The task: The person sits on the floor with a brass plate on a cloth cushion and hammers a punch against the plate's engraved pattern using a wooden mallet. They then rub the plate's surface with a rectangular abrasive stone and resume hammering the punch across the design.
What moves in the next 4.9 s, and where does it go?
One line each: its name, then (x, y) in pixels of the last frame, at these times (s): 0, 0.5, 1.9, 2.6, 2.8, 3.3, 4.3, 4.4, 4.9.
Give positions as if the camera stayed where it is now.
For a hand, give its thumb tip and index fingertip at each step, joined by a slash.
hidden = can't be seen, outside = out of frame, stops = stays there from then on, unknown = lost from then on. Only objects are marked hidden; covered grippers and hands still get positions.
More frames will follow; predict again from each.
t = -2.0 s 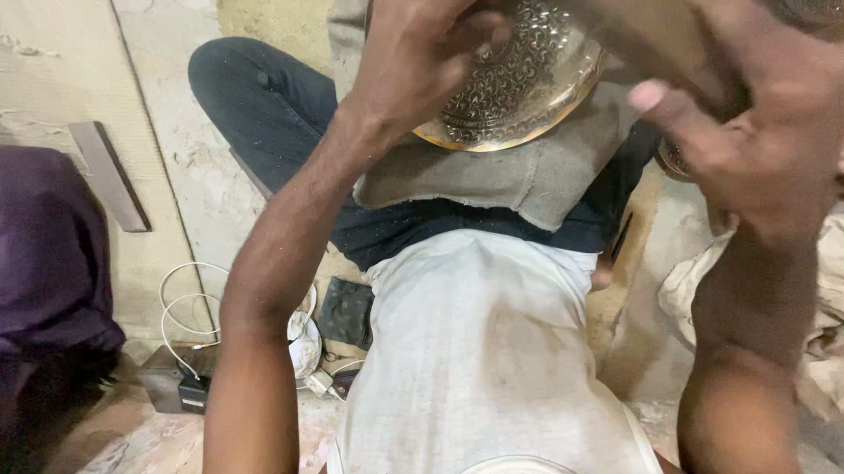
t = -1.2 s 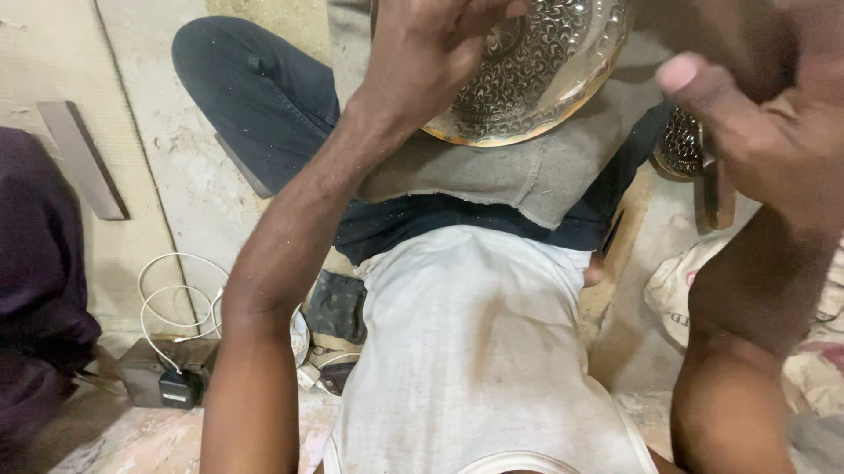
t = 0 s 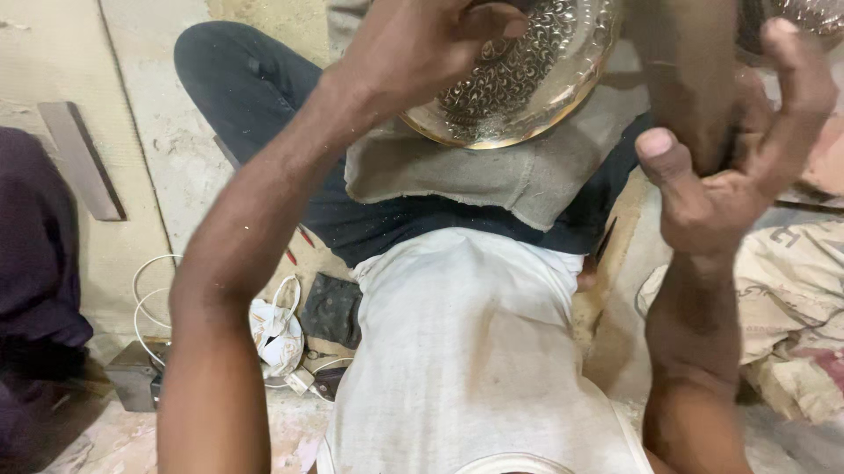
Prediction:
wooden mallet: (686, 59) (625, 57) (621, 56) (742, 79) (677, 44) (702, 21) outside (651, 12) (646, 41)
metal punch: (481, 24) (558, 14) (555, 8) (564, 18) (562, 17) outside outside outside (536, 1)
left hand: (505, 25)/(513, 13) (518, 29)/outside (515, 24)/outside (520, 36)/outside (514, 35)/outside (512, 24)/outside (501, 14)/outside (503, 21)/outside (499, 23)/outside
right hand: (638, 143)/(722, 73) (590, 172)/(608, 145) (585, 169)/(594, 152) (584, 176)/(591, 160) (578, 173)/(593, 150) (565, 139)/(616, 102) (602, 35)/outside (583, 96)/(624, 69) (583, 142)/(610, 113)

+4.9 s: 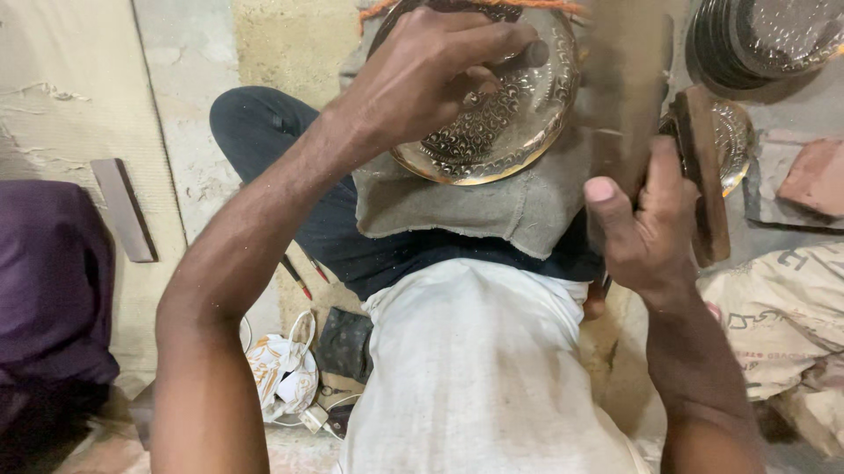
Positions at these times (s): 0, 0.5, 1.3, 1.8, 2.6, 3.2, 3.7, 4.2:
wooden mallet: (622, 86) (715, 90) (685, 94) (618, 90) (752, 31) outside (509, 7) outside
metal punch: (521, 58) (524, 43) (532, 40) (535, 43) (428, 50) (439, 54) (445, 85) (457, 53)
left hand: (490, 77)/(527, 38) (501, 71)/(519, 41) (510, 69)/(534, 27) (501, 67)/(531, 26) (475, 60)/(450, 22) (469, 65)/(454, 31) (463, 73)/(467, 49) (477, 66)/(472, 60)
right hand: (573, 176)/(599, 149) (618, 177)/(635, 147) (609, 183)/(615, 158) (585, 184)/(598, 166) (693, 84)/(707, 48) (642, 38)/outside (642, 35)/outside (650, 45)/outside

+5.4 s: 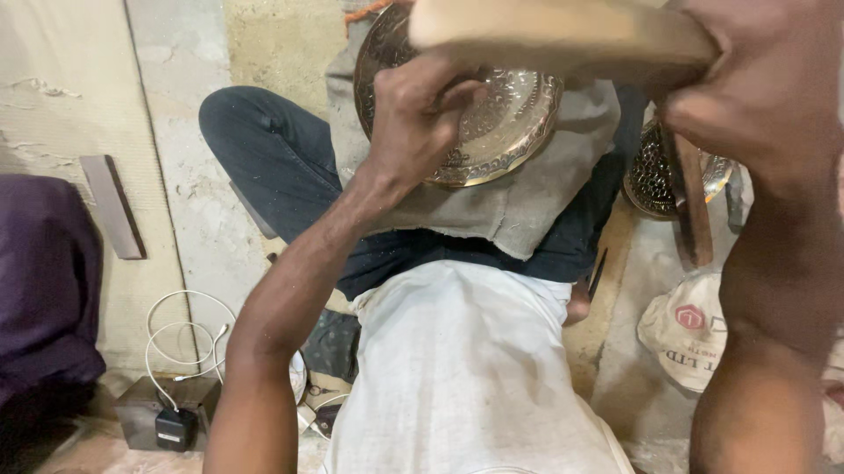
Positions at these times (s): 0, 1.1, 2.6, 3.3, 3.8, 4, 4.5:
wooden mallet: (561, 37) (749, 87) (566, 173) (617, 217) (558, 174) (693, 106) (738, 52)
metal punch: hidden (511, 74) (510, 108) (508, 120) (503, 107) (423, 14) (478, 35)
left hand: (484, 80)/(485, 57) (485, 94)/(520, 57) (486, 112)/(532, 100) (490, 120)/(532, 112) (480, 99)/(506, 94) (445, 46)/(453, 15) (462, 65)/(486, 17)
right hand: (645, 86)/(651, 39) (619, 147)/(662, 133) (549, 242)/(573, 238) (522, 258)/(537, 263) (524, 251)/(555, 235) (591, 207)/(656, 173) (625, 95)/(689, 39)

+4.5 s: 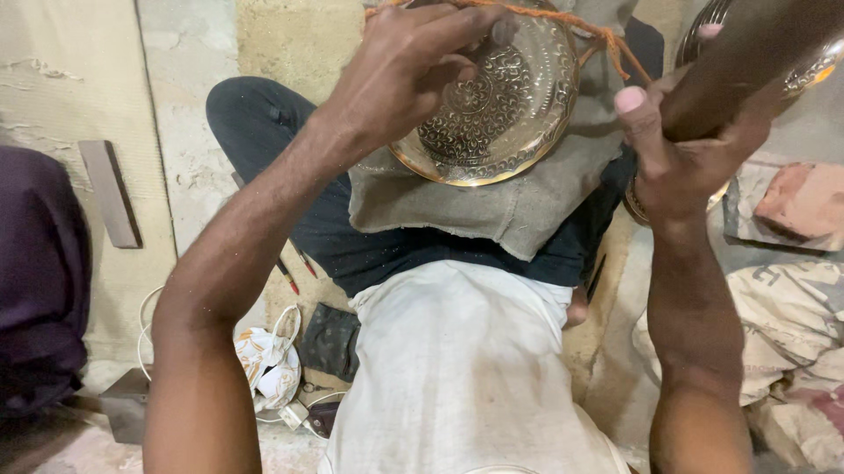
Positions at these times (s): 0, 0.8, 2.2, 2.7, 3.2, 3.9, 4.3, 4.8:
wooden mallet: (745, 66) (558, 30) hidden hidden hidden (464, 44) (475, 54) outside
metal punch: (491, 37) hidden (432, 68) (424, 76) (418, 115) (422, 123) (424, 122) (408, 22)
left hand: (472, 66)/(500, 20) (468, 65)/(482, 40) (437, 74)/(444, 56) (436, 93)/(434, 65) (446, 96)/(428, 70) (452, 107)/(443, 88) (444, 110)/(438, 81) (431, 55)/outside
right hand: (632, 103)/(698, 51) (652, 69)/(646, 28) unknown

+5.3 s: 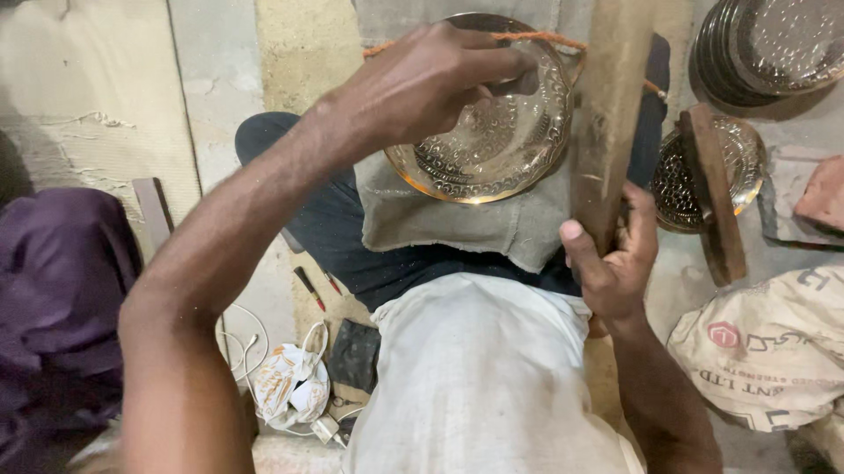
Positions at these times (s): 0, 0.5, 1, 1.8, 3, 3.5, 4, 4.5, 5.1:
wooden mallet: (609, 112) (657, 135) (581, 116) (606, 110) (584, 86) (511, 66) (490, 43) (464, 80) (600, 29)
metal punch: (514, 84) (508, 88) (505, 84) (489, 81) (461, 76) (435, 95) (420, 96) (410, 128) (480, 91)
left hand: (486, 94)/(524, 68) (482, 92)/(515, 81) (468, 97)/(504, 72) (470, 100)/(490, 66) (447, 95)/(461, 78) (443, 104)/(449, 87) (438, 111)/(434, 86) (435, 119)/(426, 93) (484, 111)/(494, 77)
right hand: (572, 224)/(600, 188) (556, 239)/(578, 223) (556, 230)/(567, 222) (561, 216)/(599, 190) (578, 173)/(629, 111) (595, 165)/(633, 105) (576, 153)/(603, 75) (560, 146)/(599, 83) (611, 129)/(617, 72)

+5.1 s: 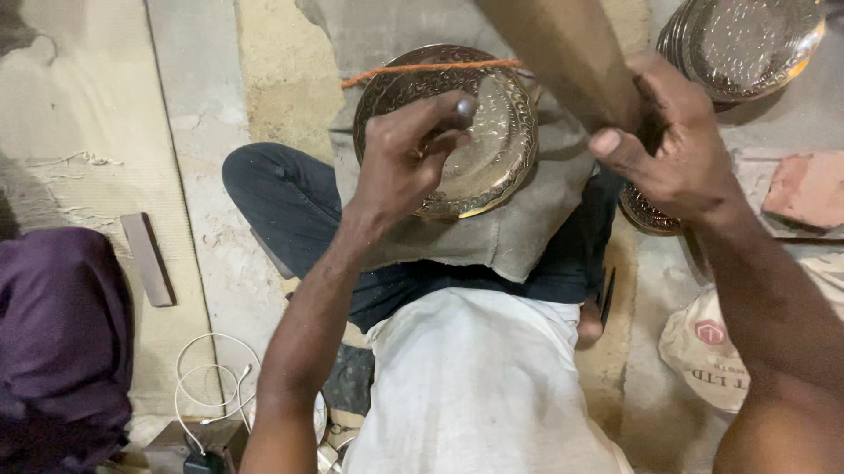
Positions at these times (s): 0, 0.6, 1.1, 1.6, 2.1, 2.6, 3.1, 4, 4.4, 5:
wooden mallet: (561, 53) (518, 95) (543, 107) (572, 109) (459, 96) outside outside (842, 29) outside outside
metal punch: (456, 113) hidden hidden (471, 113) (301, 137) (320, 123) (312, 113) (355, 95) (378, 51) outside
engraved brass plate: (446, 132) (446, 132) (446, 132) (446, 132) (436, 135) (724, 173) (791, 172) (712, 172) stops
engraved brass plate: (754, 42) (754, 42) (754, 42) (754, 42) (754, 42) (754, 42) (754, 42) (755, 40) (751, 59) (475, 132)
left hand: (462, 131)/(468, 99) (462, 139)/(477, 109) (469, 140)/(490, 116) (458, 128)/(476, 103) (322, 147)/(294, 109) (341, 137)/(319, 100) (332, 125)/(310, 87) (353, 113)/(359, 74) (372, 69)/(378, 33) outside
right hand: (579, 142)/(581, 90) (625, 110)/(630, 84) (623, 139)/(622, 111) (614, 160)/(624, 143) (511, 175)/(538, 124) (799, 201)/(833, 177) (800, 198)/(841, 179) (787, 53)/(829, 21) (810, 48)/outside (575, 53)/(583, 11)

